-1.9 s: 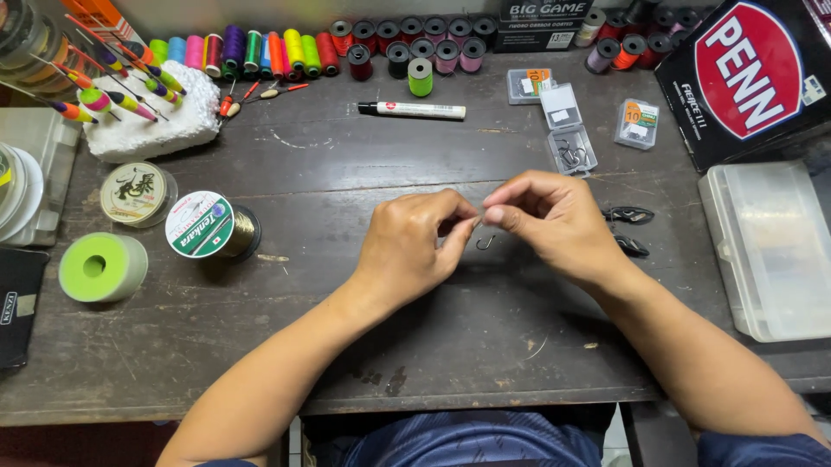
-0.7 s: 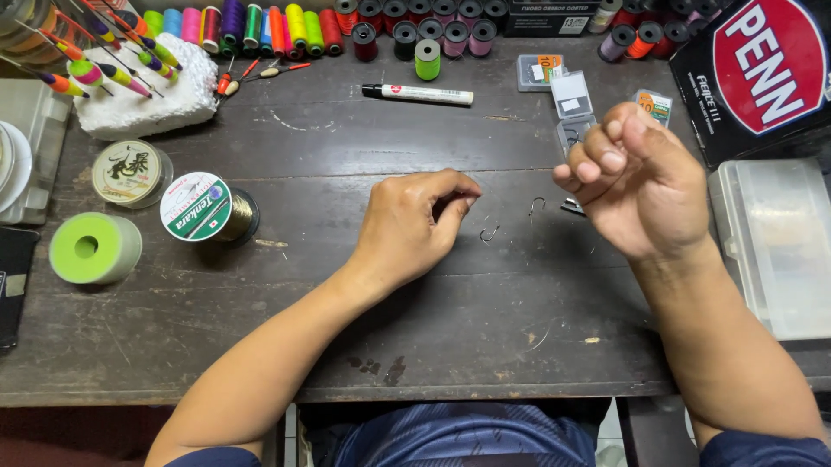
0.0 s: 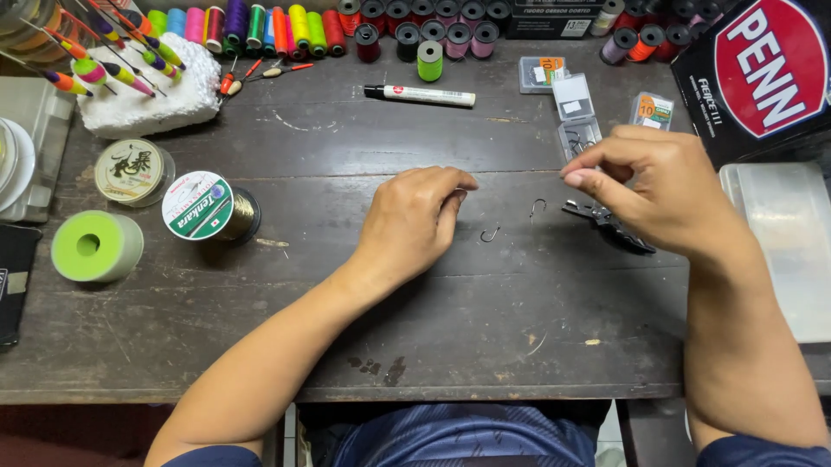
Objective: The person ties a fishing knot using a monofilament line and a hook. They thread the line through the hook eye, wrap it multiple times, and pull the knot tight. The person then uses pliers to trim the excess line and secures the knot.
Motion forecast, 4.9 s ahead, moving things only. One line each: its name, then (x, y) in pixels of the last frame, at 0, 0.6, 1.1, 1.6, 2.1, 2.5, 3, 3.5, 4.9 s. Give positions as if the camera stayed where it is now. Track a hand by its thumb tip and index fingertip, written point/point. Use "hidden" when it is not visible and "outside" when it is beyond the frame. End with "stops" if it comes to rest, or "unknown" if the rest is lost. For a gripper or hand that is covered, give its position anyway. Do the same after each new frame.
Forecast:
clear monofilament fishing line: (519, 180) (535, 168) (530, 158) (472, 188) (492, 184) (503, 176) (500, 172) (495, 191) (485, 183)
small dark fishing hook: (490, 235) (489, 236) (487, 235) (497, 227) (509, 218) (519, 225) (525, 224) (532, 223) hidden
left hand: (454, 195)/(467, 189) (453, 198)/(477, 198) (463, 191)/(478, 189) (468, 180)/(478, 168) (465, 190)/(471, 184) (453, 193)/(457, 189) (427, 184)/(431, 184) (462, 197)/(469, 198) (456, 196)/(468, 192)
right hand: (572, 174)/(570, 169) (593, 124)/(598, 135) (597, 111)/(592, 113) (473, 224)/(471, 171) (507, 190)/(510, 185) (549, 171)/(551, 172) (567, 164)/(568, 168) (518, 185)/(517, 180) (503, 186)/(498, 182)

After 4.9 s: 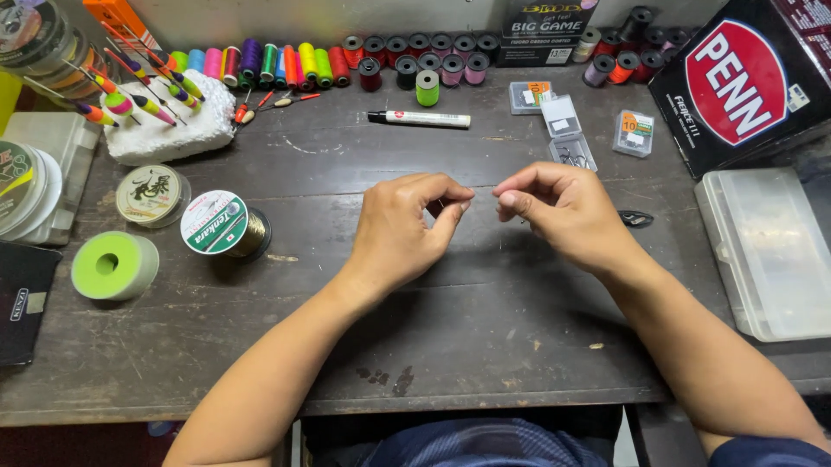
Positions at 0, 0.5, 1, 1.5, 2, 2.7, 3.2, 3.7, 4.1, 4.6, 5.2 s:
left hand: (458, 204)/(469, 199) (462, 208)/(471, 201) (464, 203)/(477, 197) (465, 196)/(476, 190) (472, 199)/(484, 194) (474, 200)/(481, 191) (472, 196)/(476, 193) (475, 197)/(480, 201) (474, 200)/(485, 198) (477, 202)/(480, 203) (468, 196)/(480, 196)
right hand: (501, 196)/(496, 192) (499, 201)/(497, 196) (495, 199)/(494, 193) (488, 202)/(489, 198) (485, 205)/(483, 205) (494, 196)/(490, 199) (484, 203)/(486, 188) (485, 206)/(485, 201) (492, 206)/(485, 209) (486, 213)/(487, 181) (489, 207)/(485, 211)

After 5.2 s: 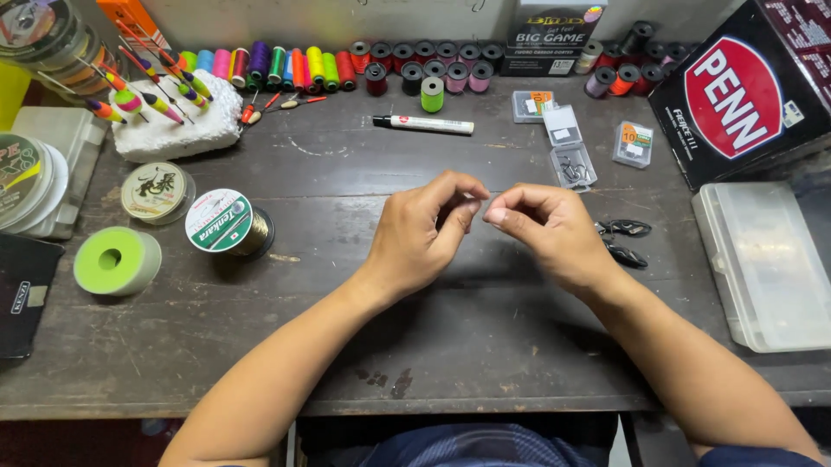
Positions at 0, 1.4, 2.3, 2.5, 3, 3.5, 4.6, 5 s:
left hand: (471, 203)/(482, 203) (476, 205)/(479, 219) (472, 206)/(484, 205) (480, 208)/(491, 211) (478, 208)/(484, 214) (469, 200)/(481, 205) (479, 211)/(485, 220) (471, 203)/(482, 211)
right hand: (491, 214)/(486, 218) (489, 217)/(490, 214) (497, 217)/(488, 221) (504, 208)/(492, 216) (490, 218)/(491, 191) (489, 220)/(488, 218) (490, 213)/(491, 199) (493, 216)/(491, 212)

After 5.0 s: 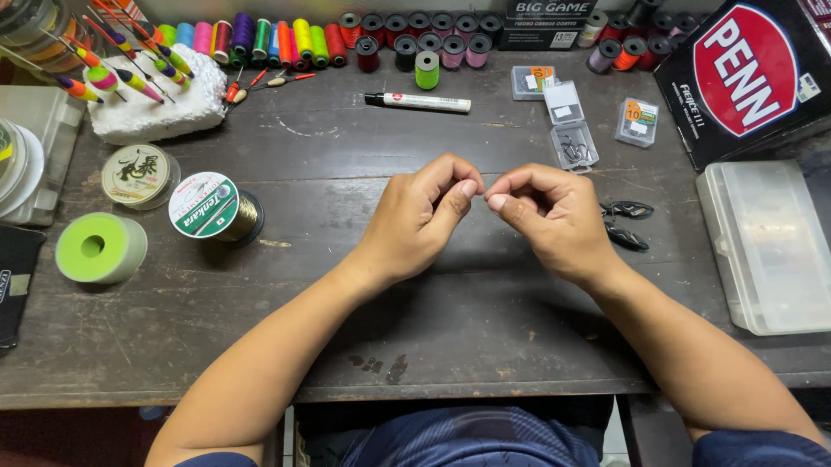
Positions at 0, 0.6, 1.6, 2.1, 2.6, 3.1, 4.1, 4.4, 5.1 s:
left hand: (470, 183)/(480, 192) (481, 191)/(492, 188) (480, 194)/(479, 195) (471, 186)/(474, 187) (468, 178)/(475, 189) (473, 182)/(473, 191) (480, 183)/(479, 192) (494, 197)/(493, 201) (500, 217)/(495, 221)
right hand: (492, 197)/(490, 193) (505, 191)/(496, 198) (497, 191)/(484, 192) (480, 202)/(482, 198) (479, 211)/(479, 205) (487, 190)/(487, 186) (488, 189)/(473, 208) (487, 197)/(475, 198) (489, 188)/(483, 182)

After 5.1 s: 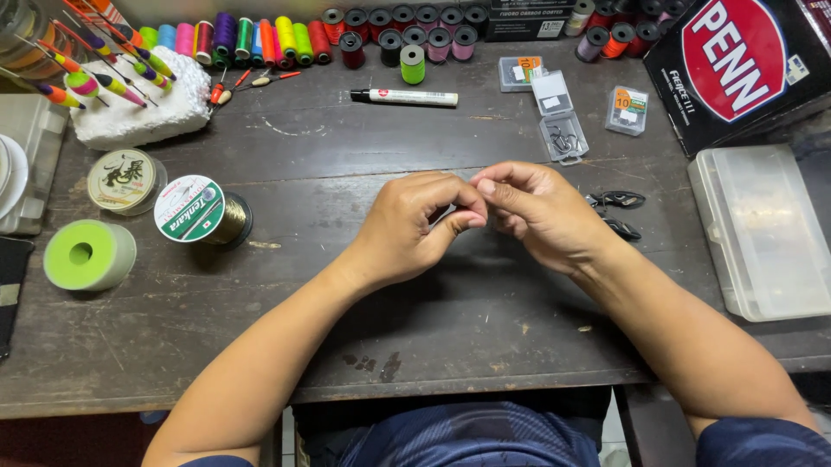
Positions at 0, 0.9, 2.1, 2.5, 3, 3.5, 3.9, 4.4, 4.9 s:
clear monofilament fishing line: (482, 200) (471, 196) (446, 182) (443, 178) (474, 205) (497, 199) (508, 183) (496, 203) (498, 210)
small dark fishing hook: hidden (481, 215) (471, 207) (483, 211) (497, 218) (514, 224) stops
left hand: (486, 213)/(480, 217) (467, 189)/(468, 192) (439, 158)/(438, 162) (440, 157)/(439, 163) (473, 194)/(473, 198) (472, 204)/(471, 207) (469, 204)/(463, 210) (471, 205)/(468, 208) (473, 212)/(473, 212)
right hand: (476, 184)/(470, 177) (475, 194)/(458, 162) (480, 197)/(479, 187) (486, 231)/(479, 219) (477, 203)/(463, 154) (518, 189)/(522, 183) (556, 134)/(560, 142) (518, 200)/(521, 181) (525, 190)/(541, 170)

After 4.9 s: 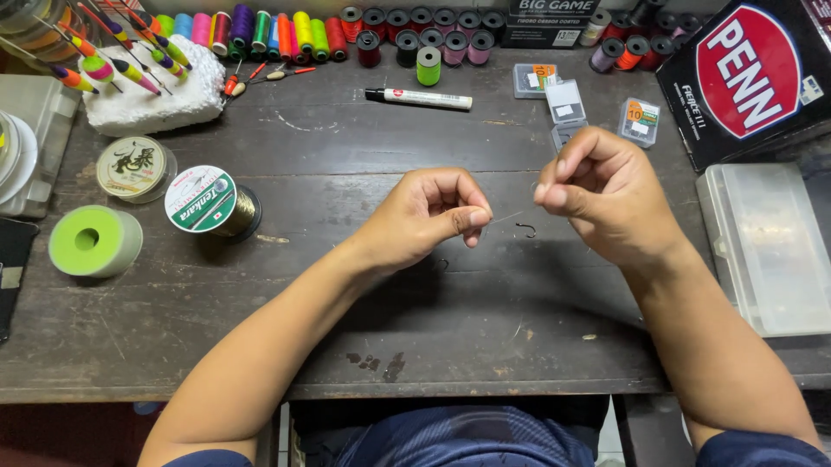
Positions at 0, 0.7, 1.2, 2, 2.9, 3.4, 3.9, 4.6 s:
clear monofilament fishing line: (514, 214) (522, 209) (495, 230) (497, 218) (478, 217) (496, 204) (515, 203) (515, 191)
right hand: (542, 195)/(559, 175) (554, 194)/(589, 171) (493, 232)/(522, 204) (493, 222)/(527, 203) (478, 232)/(484, 187) (499, 201)/(508, 193) (578, 160)/(586, 158) (580, 119)/(589, 116)

